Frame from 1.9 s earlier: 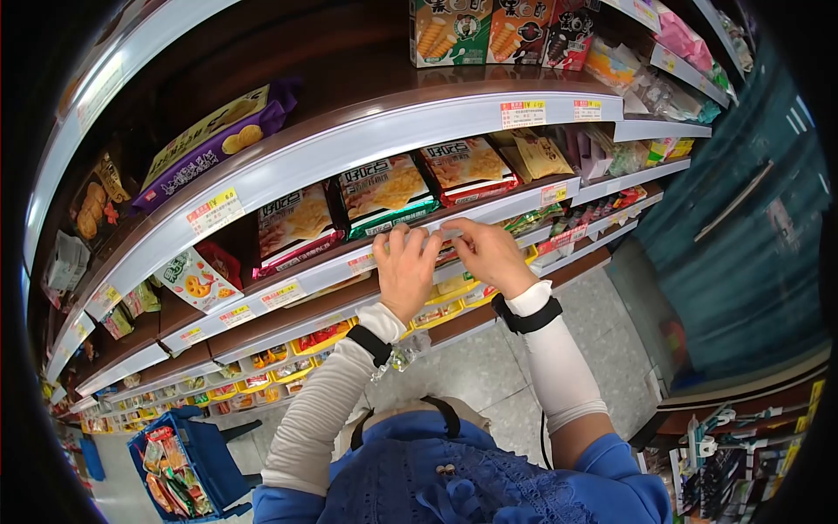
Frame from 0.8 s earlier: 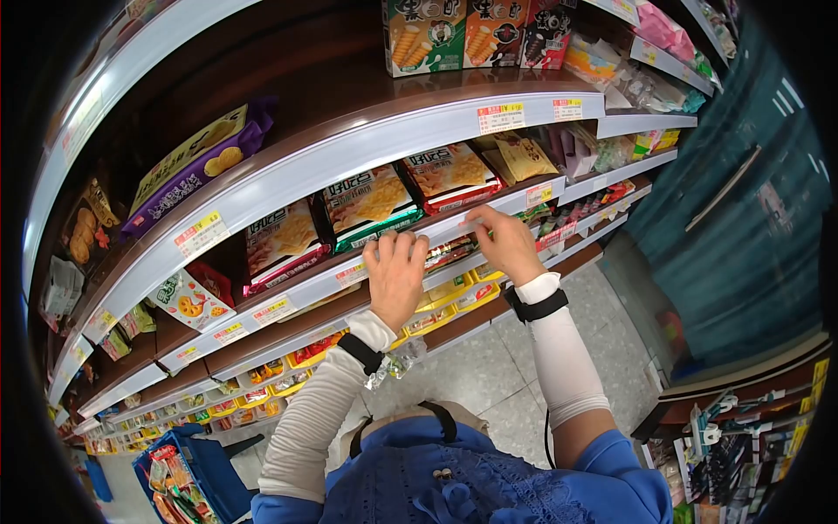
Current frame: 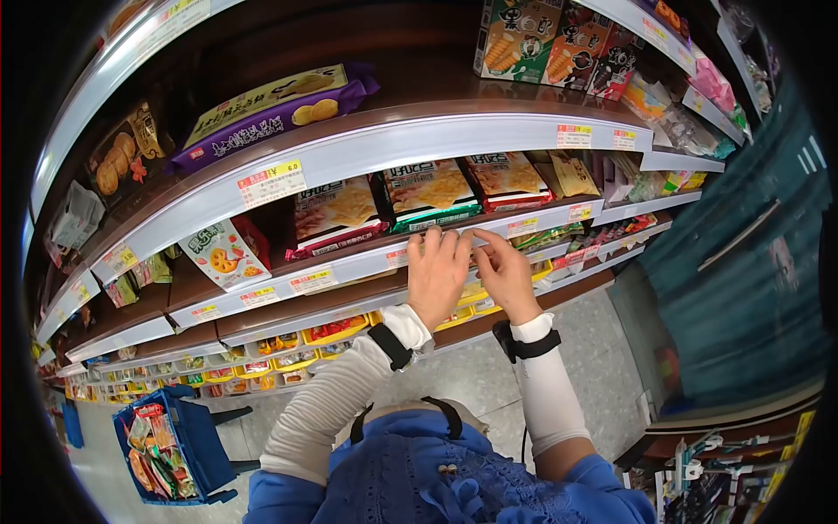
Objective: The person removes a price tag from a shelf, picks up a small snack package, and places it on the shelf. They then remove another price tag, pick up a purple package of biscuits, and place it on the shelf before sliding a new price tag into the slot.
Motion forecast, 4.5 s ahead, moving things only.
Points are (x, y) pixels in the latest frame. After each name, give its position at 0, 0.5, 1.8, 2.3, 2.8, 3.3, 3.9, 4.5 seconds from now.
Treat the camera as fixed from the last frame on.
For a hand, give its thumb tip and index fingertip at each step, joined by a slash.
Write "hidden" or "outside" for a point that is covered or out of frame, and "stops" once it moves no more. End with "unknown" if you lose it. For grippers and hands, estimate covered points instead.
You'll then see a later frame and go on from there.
red and yellow price tag: (397, 258) (418, 249) (435, 244) stops
left hand: (461, 260)/(468, 232) (399, 268)/(405, 244) (393, 278)/(406, 253) (396, 283)/(403, 255) (293, 296)/(291, 273) (293, 298)/(294, 280) (297, 295)/(287, 283) (298, 297)/(283, 281)
right hand: (476, 251)/(474, 232) (467, 251)/(470, 236) (456, 247)/(450, 238) (454, 256)/(449, 240) (372, 288)/(366, 278) (333, 283)/(324, 265) (325, 284)/(314, 267) (319, 287)/(311, 274)

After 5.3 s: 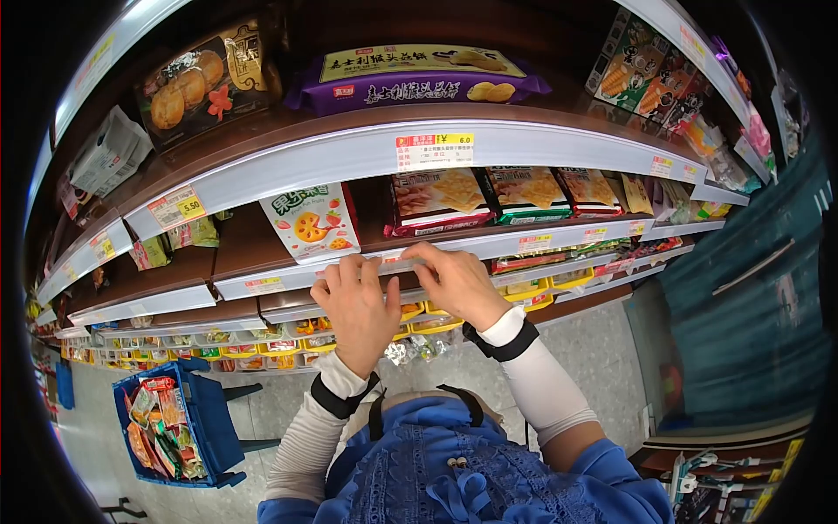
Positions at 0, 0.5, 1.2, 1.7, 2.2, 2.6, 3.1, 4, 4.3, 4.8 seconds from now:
red and yellow price tag: (394, 262) (407, 259) (434, 254) (434, 253) (437, 253) stops
left hand: (392, 283)/(376, 260) (391, 281)/(383, 262) (396, 282)/(394, 259) (394, 282)/(405, 258) (399, 281)/(410, 256) (398, 284)/(413, 243) (401, 285)/(417, 247) (492, 329)/(498, 309) (515, 339)/(520, 322) (501, 369)/(507, 353)
right hand: (418, 267)/(409, 255) (431, 264)/(426, 253) (470, 259)/(464, 244) (467, 260)/(464, 247) (467, 259)/(465, 250) (467, 259)/(463, 244) (461, 261)/(456, 243) (527, 339)/(522, 328) (546, 345)/(540, 336) (539, 366)/(533, 355)

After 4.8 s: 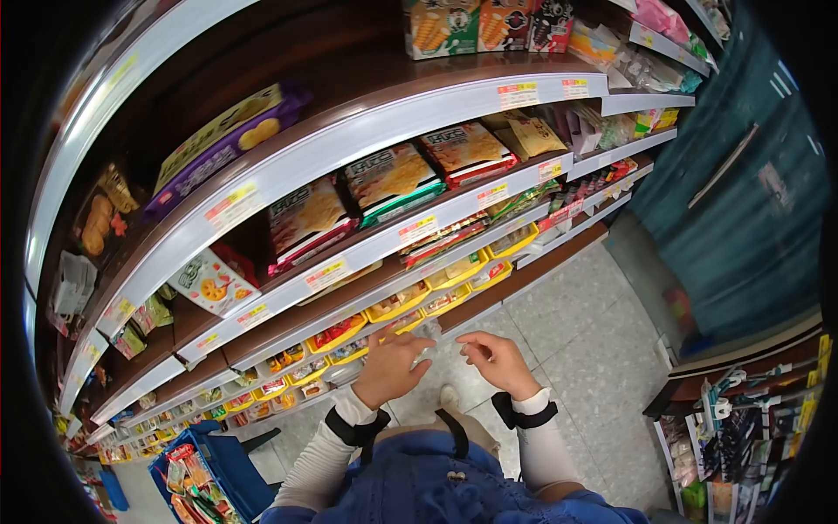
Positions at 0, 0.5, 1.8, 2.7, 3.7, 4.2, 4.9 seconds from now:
left hand: (426, 363)/(429, 345) (287, 425)/(288, 405) (294, 482)/(293, 465) (221, 454)/(221, 439) (230, 459)/(228, 444) (260, 465)/(259, 447) (281, 470)/(281, 448)
right hand: (468, 350)/(459, 341) (339, 427)/(333, 415) (332, 491)/(326, 481) (266, 481)/(261, 468) (265, 490)/(261, 477) (309, 497)/(302, 483) (373, 492)/(367, 479)

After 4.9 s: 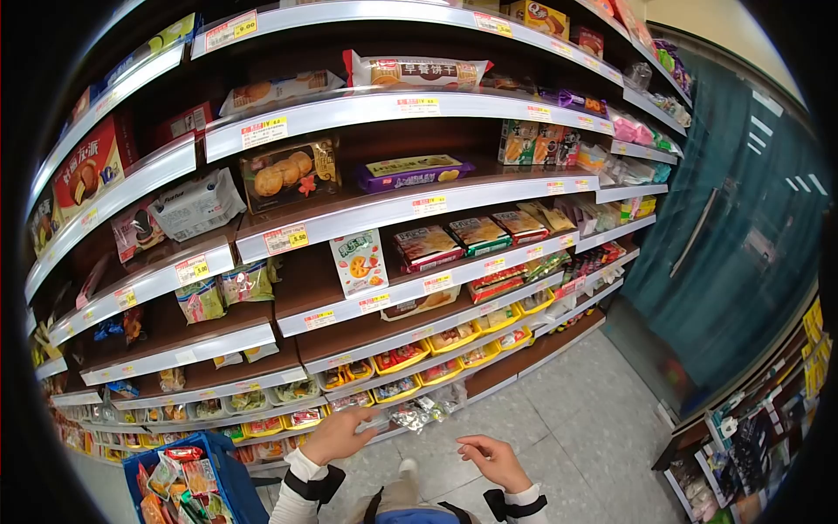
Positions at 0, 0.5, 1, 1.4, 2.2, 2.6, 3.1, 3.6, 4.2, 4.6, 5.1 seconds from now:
purple biscuit package: (414, 170) (414, 170) (414, 170) (414, 170) (419, 167) (416, 167) (435, 164) (463, 160) stops
left hand: (376, 432)/(376, 413) (395, 311)/(400, 294) (367, 224)/(368, 208) (372, 198)/(365, 172) (385, 192)/(372, 171) (383, 192)/(371, 173) (399, 190)/(391, 170) (432, 189)/(430, 168) (406, 217)/(414, 186) (405, 216)/(409, 196) (409, 217)/(414, 203)
right hand: (464, 450)/(456, 441) (495, 375)/(489, 368) (480, 278)/(474, 271) (494, 210)/(489, 200) (477, 179)/(476, 161) (468, 178)/(468, 162) (479, 176)/(480, 163) (504, 177)/(507, 162) (467, 198)/(461, 185) (452, 198)/(447, 186) (442, 204)/(442, 196)

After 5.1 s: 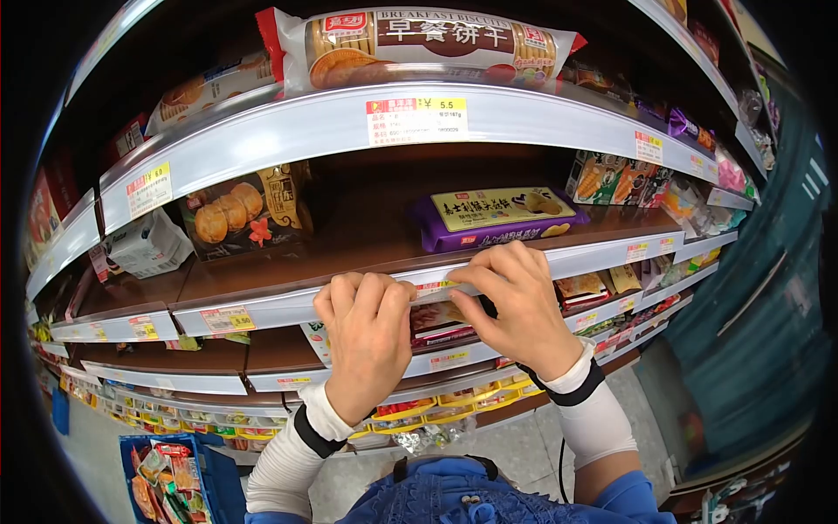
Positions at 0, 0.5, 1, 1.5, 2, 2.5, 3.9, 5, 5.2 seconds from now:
purple biscuit package: (499, 216) (499, 216) (499, 216) (499, 216) (524, 212) (523, 208) (589, 213) (572, 211) (594, 209)
price tag marked 6.0: (436, 287) (468, 245) (496, 207) (486, 204) (492, 198) stops
left hand: (402, 310)/(410, 294) (403, 312)/(417, 291) (404, 314)/(416, 275) (445, 271)/(440, 223) (453, 252)/(449, 215) (452, 234)/(449, 215) (536, 243)/(527, 201) (505, 229)/(478, 209) (515, 226)/(491, 195)
right hand: (460, 295)/(462, 283) (462, 292)/(466, 287) (534, 206)/(525, 190) (528, 200)/(521, 190) (568, 215)/(567, 201) (561, 214)/(558, 203) (619, 222)/(621, 205) (604, 218)/(599, 204) (623, 222)/(621, 205)

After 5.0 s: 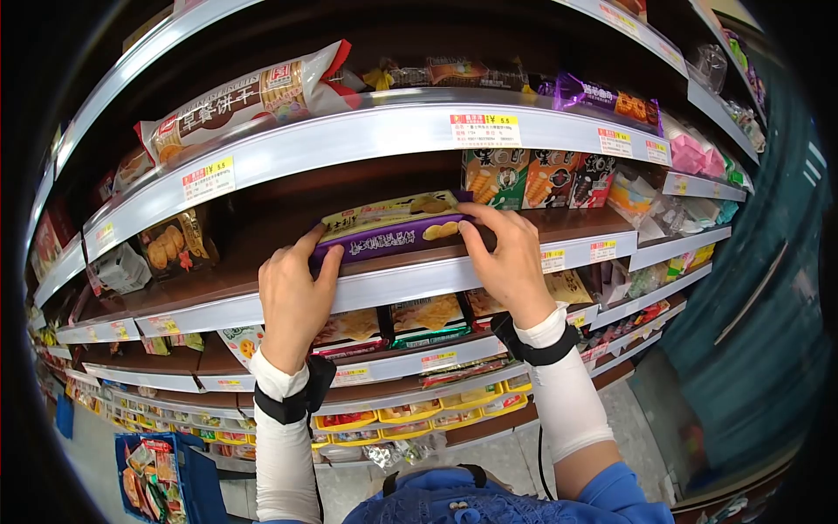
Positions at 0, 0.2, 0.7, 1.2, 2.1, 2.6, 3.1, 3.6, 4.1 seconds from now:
purple biscuit package: (393, 225) (394, 220) (464, 253) (499, 247) (540, 233) (563, 229) (566, 230) (565, 231) (523, 223)
green wafer roll box: (494, 177) (494, 177) (494, 177) (494, 177) (494, 177) (494, 177) (495, 177) (490, 178) (405, 189)
left hand: (337, 251)/(319, 234) (329, 248)/(310, 221) (396, 272)/(380, 237) (448, 266)/(434, 232) (501, 247)/(485, 218) (476, 211)/(445, 185) (490, 177)/(454, 159) (480, 179)/(464, 177) (381, 195)/(372, 188)
right hand: (466, 226)/(464, 211) (476, 229)/(474, 208) (551, 280)/(561, 243) (577, 260)/(582, 231) (602, 237)/(609, 217) (625, 234)/(629, 217) (627, 237)/(633, 220) (627, 239)/(633, 221) (581, 228)/(592, 204)

